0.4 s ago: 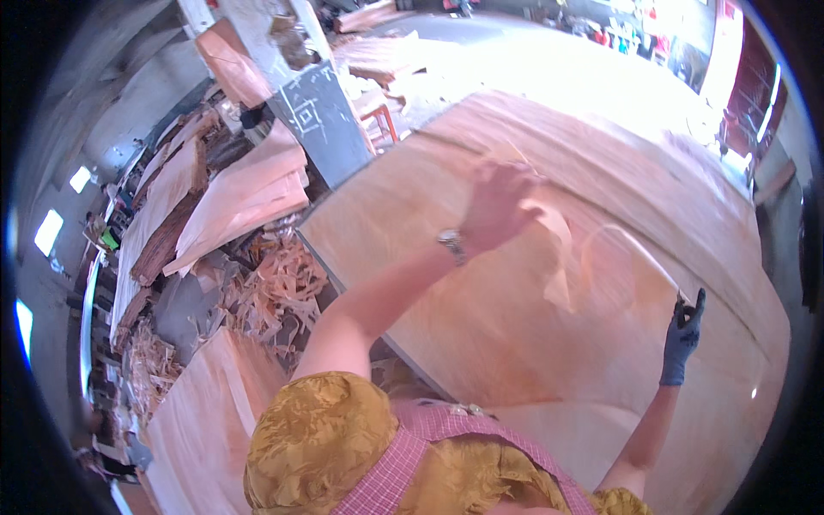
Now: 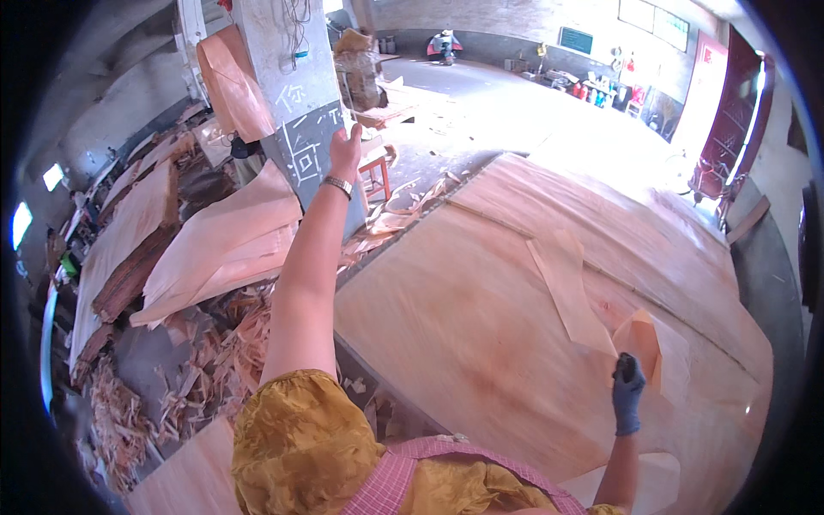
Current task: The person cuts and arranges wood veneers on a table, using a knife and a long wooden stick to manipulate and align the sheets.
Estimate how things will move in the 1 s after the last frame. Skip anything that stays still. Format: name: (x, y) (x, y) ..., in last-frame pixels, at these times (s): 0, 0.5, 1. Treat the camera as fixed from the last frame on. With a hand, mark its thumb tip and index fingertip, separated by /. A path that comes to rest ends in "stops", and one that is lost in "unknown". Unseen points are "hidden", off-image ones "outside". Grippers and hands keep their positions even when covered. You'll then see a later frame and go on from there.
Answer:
small knife: (623, 360) (382, 157) (343, 101)
white tape strip: hidden (350, 106) (344, 181)
left hand: (360, 124)/(353, 131) (353, 138)/(357, 141) (356, 260)/(351, 261)
right hand: (623, 362)/(621, 360) (383, 169)/(389, 169) (330, 111)/(331, 116)

